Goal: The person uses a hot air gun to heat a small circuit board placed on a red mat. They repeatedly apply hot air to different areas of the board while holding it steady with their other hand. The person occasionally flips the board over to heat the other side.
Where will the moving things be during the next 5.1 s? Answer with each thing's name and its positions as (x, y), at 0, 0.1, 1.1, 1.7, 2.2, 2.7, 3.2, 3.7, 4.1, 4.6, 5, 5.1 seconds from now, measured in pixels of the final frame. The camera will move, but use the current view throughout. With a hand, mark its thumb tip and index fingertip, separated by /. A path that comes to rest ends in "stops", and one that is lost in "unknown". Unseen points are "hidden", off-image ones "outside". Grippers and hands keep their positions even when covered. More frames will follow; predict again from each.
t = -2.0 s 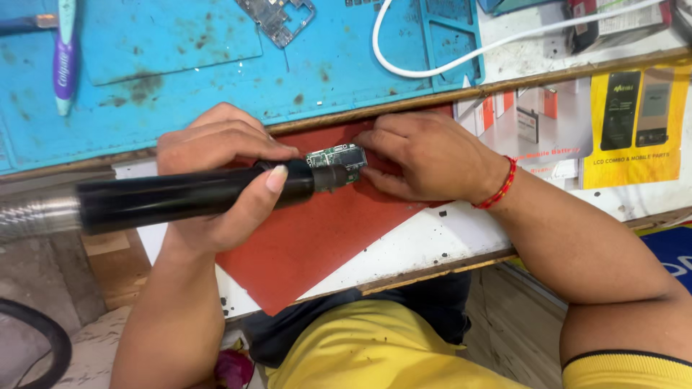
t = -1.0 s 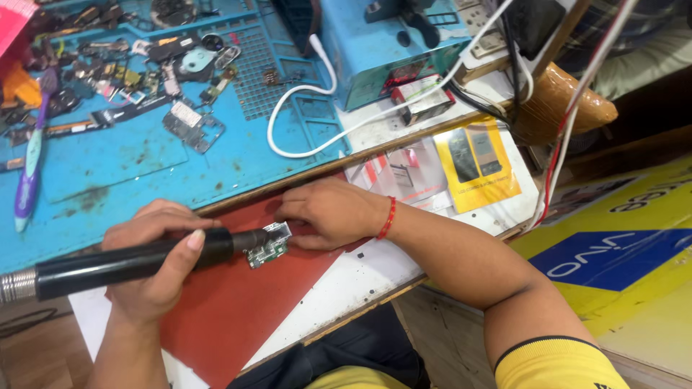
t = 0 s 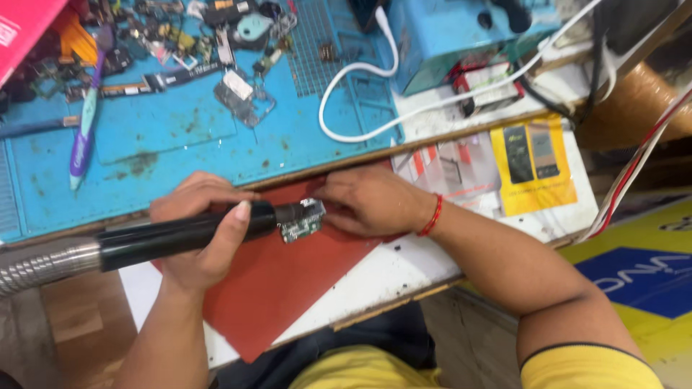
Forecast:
left hand: (249, 215)/(254, 205) (253, 215)/(257, 201) (239, 205)/(247, 198) (252, 210)/(252, 201) (252, 212)/(254, 201) (256, 223)/(257, 214) (254, 230)/(256, 219) (252, 212)/(249, 198) (250, 204)/(246, 198) (256, 210)/(250, 200) (252, 216)/(249, 207) (254, 220)/(250, 209)
right hand: (328, 225)/(317, 202) (327, 220)/(315, 196) (333, 213)/(328, 206) (336, 216)/(336, 211) (335, 215)/(318, 201) (333, 224)/(319, 202) (333, 227)/(322, 205) (335, 216)/(319, 199) stops

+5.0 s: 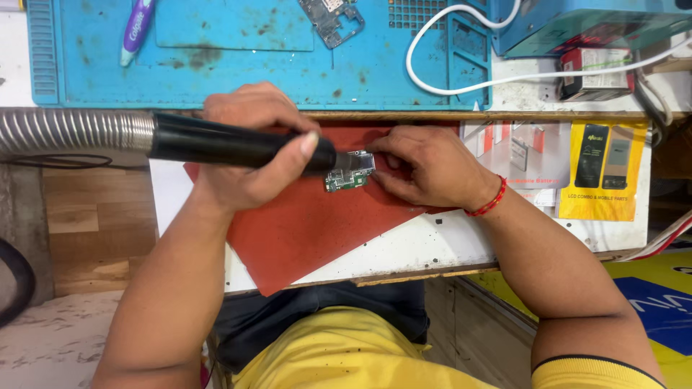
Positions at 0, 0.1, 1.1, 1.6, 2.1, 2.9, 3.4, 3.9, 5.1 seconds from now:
black hot air gun with hose: (240, 147) (243, 150) (247, 151) (240, 150) (238, 144) (251, 156) (253, 159) (250, 157) (255, 161)
left hand: (313, 145)/(309, 135) (312, 151)/(309, 137) (318, 168)/(312, 151) (312, 158)/(306, 139) (309, 141)/(305, 124) (318, 160)/(321, 143) (318, 168)/(323, 153) (317, 166)/(320, 150) (325, 167)/(323, 148)
right hand: (380, 175)/(368, 148) (379, 174)/(368, 149) (379, 177)/(369, 151) (377, 175)/(371, 149) (377, 178)/(371, 151) (378, 184)/(373, 154) stops

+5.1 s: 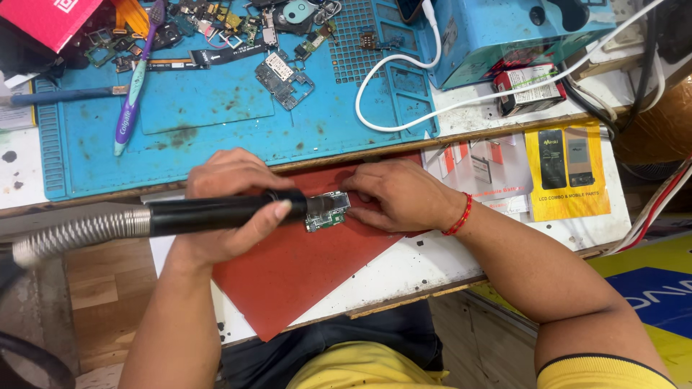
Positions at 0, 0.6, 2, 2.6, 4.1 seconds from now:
black hot air gun with hose: (227, 213) (233, 217) (232, 208) (213, 205) (229, 214)
left hand: (290, 207)/(287, 191) (292, 225)/(291, 204) (290, 218)/(285, 197) (275, 192)/(275, 178) (285, 219)/(279, 200)

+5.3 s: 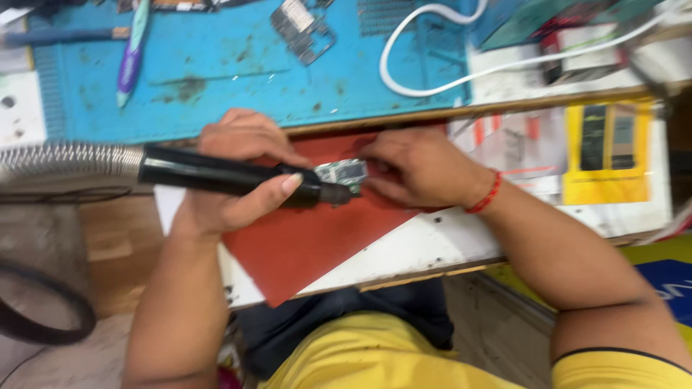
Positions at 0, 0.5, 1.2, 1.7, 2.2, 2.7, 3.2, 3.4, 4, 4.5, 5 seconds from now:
black hot air gun with hose: (229, 177) (231, 178) (232, 173) (234, 173) (248, 187) (236, 183) (237, 188) (224, 182) (228, 183) (224, 175) (223, 172)
left hand: (290, 191)/(294, 170) (300, 171)/(301, 155) (296, 164)/(295, 150) (298, 165)/(296, 148) (310, 191)/(310, 169) (300, 180)/(300, 164) (296, 191)/(300, 173) (294, 180)/(299, 168) (294, 176)/(295, 161) (291, 158)/(296, 150) (294, 177)/(291, 163)

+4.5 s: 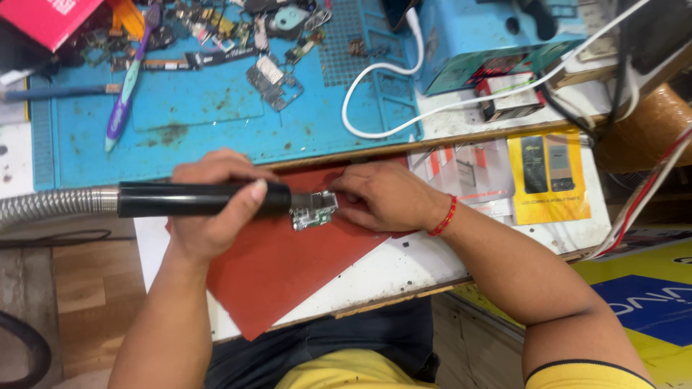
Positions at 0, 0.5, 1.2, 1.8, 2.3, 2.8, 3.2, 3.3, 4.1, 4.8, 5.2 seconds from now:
black hot air gun with hose: (203, 200) (203, 198) (212, 204) (201, 209) (207, 210) (194, 206) (189, 202) (190, 202) (187, 206) (204, 200) (215, 206)
left hand: (264, 182)/(270, 176) (268, 200)/(266, 189) (275, 194)/(269, 177) (268, 217)/(268, 197) (266, 221)/(264, 201) (264, 205)/(260, 189) (255, 205)/(256, 187) (254, 198)/(254, 182) (249, 210)/(253, 191) (264, 199)/(262, 186) (273, 207)/(275, 191)
right hand: (341, 214)/(333, 190) (338, 211)/(328, 185) (343, 212)/(326, 189) (339, 212)/(329, 193) (341, 212)/(326, 193) (341, 213)/(326, 195) (340, 216)/(330, 196) (341, 217)/(332, 196) (340, 216)/(335, 199) (328, 212)/(321, 193) (325, 213)/(317, 192)

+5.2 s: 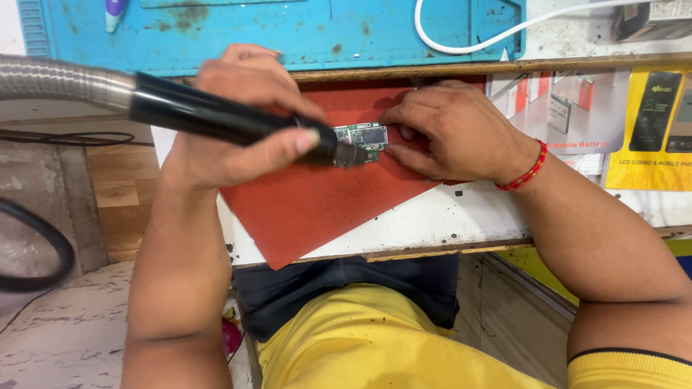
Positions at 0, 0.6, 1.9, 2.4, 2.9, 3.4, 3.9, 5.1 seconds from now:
black hot air gun with hose: (232, 122) (214, 113) (221, 133) (223, 136) (235, 142) (221, 129) (235, 126) (230, 139)
left hand: (309, 133)/(312, 111) (301, 122)/(303, 95) (294, 150)/(300, 128) (299, 149)/(305, 125) (304, 168)/(307, 138) (302, 144)/(302, 116) (306, 143)/(309, 112) (301, 168)/(305, 135)
right hand: (372, 149)/(366, 121) (382, 152)/(380, 123) (388, 162)/(381, 131) (389, 160)/(378, 127) (384, 162)/(373, 126) (381, 161)/(378, 130) (384, 159)/(377, 129) (382, 158)/(373, 127)

